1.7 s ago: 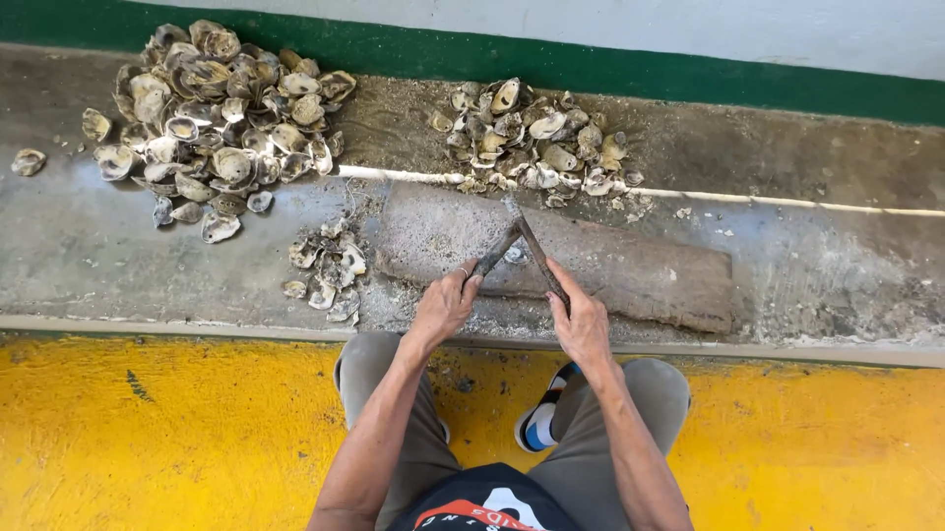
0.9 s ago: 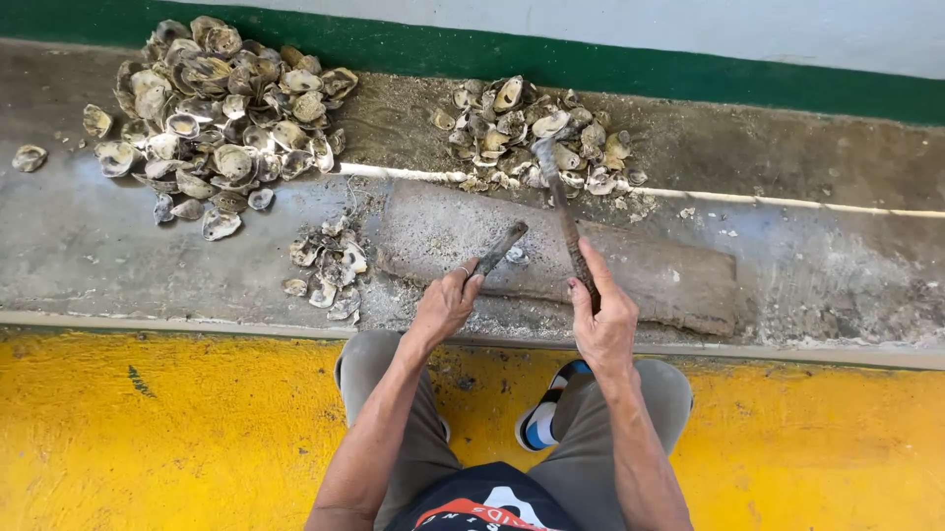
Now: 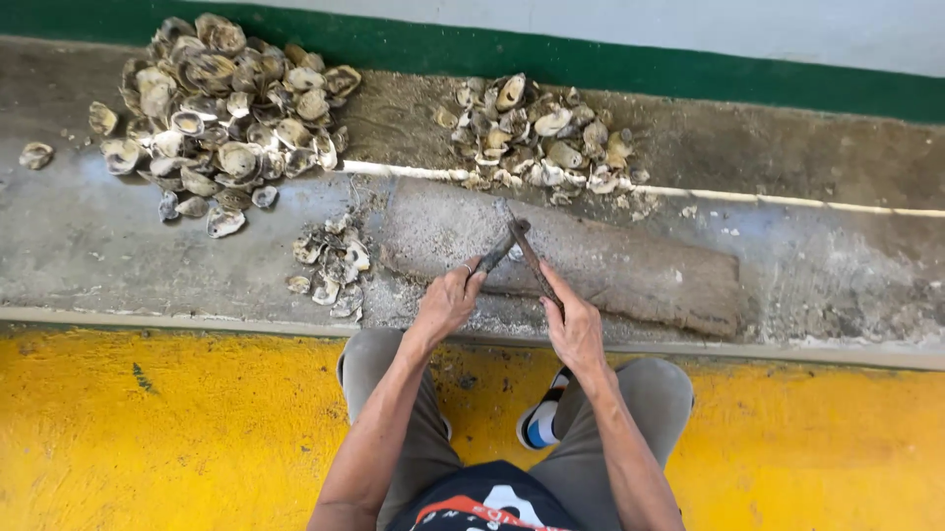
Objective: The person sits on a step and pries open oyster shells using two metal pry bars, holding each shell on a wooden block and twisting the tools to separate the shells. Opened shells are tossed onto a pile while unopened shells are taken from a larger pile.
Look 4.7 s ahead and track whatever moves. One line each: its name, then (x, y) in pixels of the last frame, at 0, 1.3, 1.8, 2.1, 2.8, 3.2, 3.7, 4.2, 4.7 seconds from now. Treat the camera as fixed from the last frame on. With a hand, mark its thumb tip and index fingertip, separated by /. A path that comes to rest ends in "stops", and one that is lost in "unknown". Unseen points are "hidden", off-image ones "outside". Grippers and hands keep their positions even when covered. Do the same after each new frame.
long rusty hammer: (533, 260) (540, 243) (582, 212) (540, 244) (563, 251) (574, 249) (559, 255) (538, 249) (560, 224)
right hand: (546, 305)/(547, 268) (561, 289)/(561, 255) (587, 284)/(600, 249) (559, 292)/(561, 258) (560, 297)/(568, 274) (566, 286)/(573, 274) (560, 299)/(568, 280) (551, 296)/(557, 260) (560, 283)/(570, 247)

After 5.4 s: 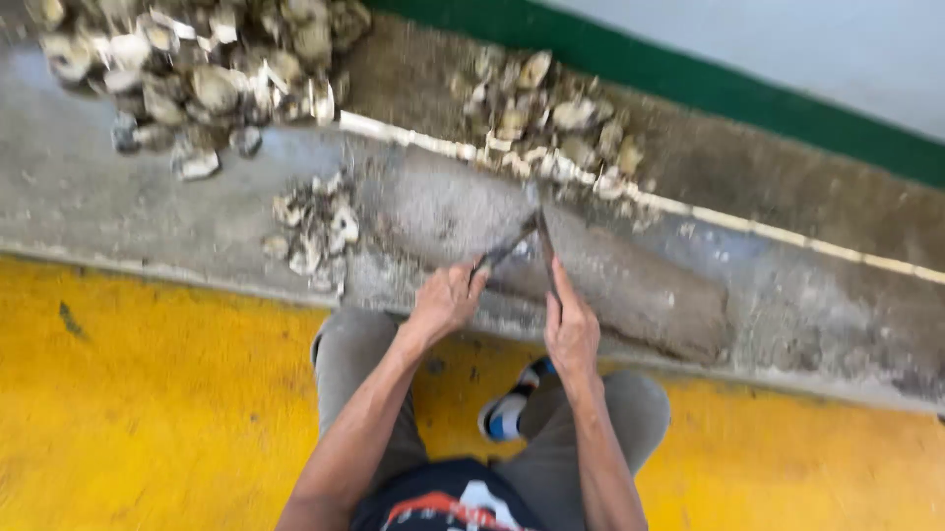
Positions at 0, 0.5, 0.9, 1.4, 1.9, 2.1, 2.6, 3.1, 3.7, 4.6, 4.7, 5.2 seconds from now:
long rusty hammer: (545, 243) (548, 275) (563, 234) (552, 230) (550, 246) (546, 247) (545, 244) (542, 248) (549, 269) stops
short gray metal pick tool: (501, 252) (507, 259) (509, 255) (507, 254) (501, 255) (502, 264) (508, 286) (503, 288) (518, 294) (550, 283) (550, 279) (543, 277)
small whitish oyster shell: (521, 248) (521, 248) (521, 248) (521, 248) (521, 248) (521, 248) (521, 248) (521, 248) (521, 248) (527, 252) (521, 252) (420, 230)
left hand: (488, 274)/(482, 257) (489, 277)/(482, 261) (489, 278)/(481, 261) (486, 277)/(478, 267) (481, 285)/(473, 269) (485, 295)/(483, 290) (492, 310)/(508, 306) (490, 311)/(503, 308) (485, 296)/(494, 298) (512, 258)/(508, 236) (507, 256)/(502, 241) (400, 221)/(405, 220)
right hand: (551, 301)/(561, 262) (555, 317)/(564, 279) (562, 299)/(577, 265) (558, 293)/(568, 255) (559, 298)/(570, 263) (559, 306)/(565, 266) (547, 310)/(561, 271) (533, 296)/(542, 276) (511, 295)/(513, 286) (541, 285)/(542, 277) (541, 285)/(541, 277) (532, 287)/(533, 280)

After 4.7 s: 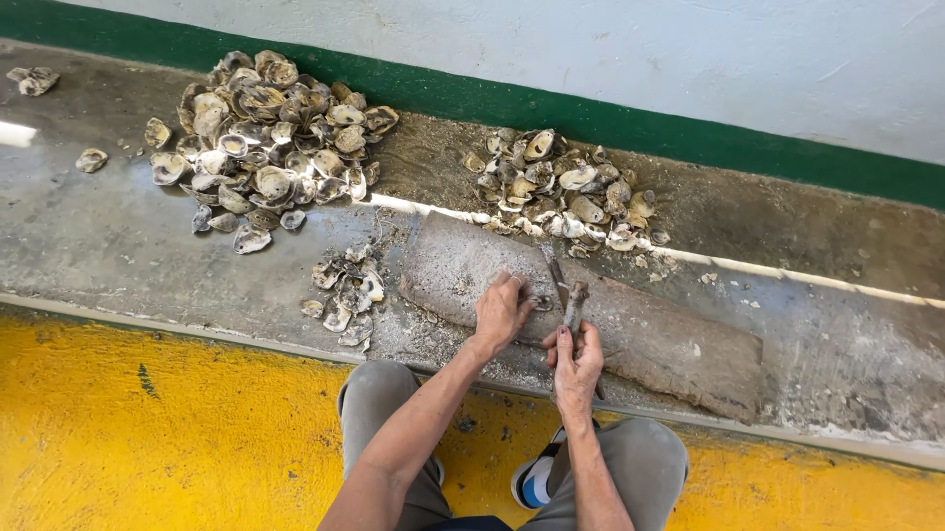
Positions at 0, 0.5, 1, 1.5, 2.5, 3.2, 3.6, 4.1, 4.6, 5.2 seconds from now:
small whitish oyster shell: (540, 299) (450, 283) hidden hidden hidden hidden hidden hidden hidden hidden
left hand: (531, 306)/(526, 292) (435, 277)/(439, 276) (452, 216)/(447, 198) (489, 253)/(475, 225) (502, 316)/(496, 275) (493, 321)/(492, 279) (493, 312)/(489, 284) (503, 204)/(495, 198) (504, 201)/(501, 199) (500, 206)/(507, 206)

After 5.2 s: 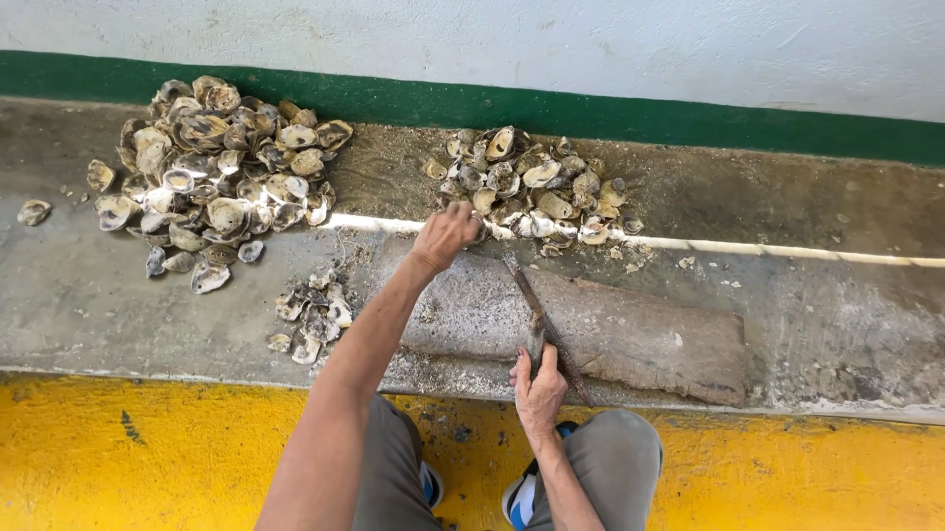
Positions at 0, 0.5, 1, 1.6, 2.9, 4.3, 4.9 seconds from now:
long rusty hammer: (546, 327) (546, 327) (546, 327) (546, 327) (546, 327) (548, 303) (524, 321)
short gray metal pick tool: (534, 348) (538, 348) (532, 349) (523, 342) (505, 349) (484, 329) (484, 327)
brown and white oyster shell: (481, 233) (489, 270) (483, 321) (482, 318) (482, 299) stops
left hand: (457, 222)/(464, 221) (465, 265)/(463, 265) (463, 311)/(460, 310) (465, 300)/(464, 296) (504, 405)/(483, 364) (468, 358)/(462, 336) (469, 356)/(464, 338)
right hand: (523, 354)/(528, 349) (527, 353)/(528, 349) (533, 349)/(528, 340) (521, 345)/(523, 334) (495, 341)/(515, 335) (553, 357)/(565, 316) (531, 367)/(535, 323)

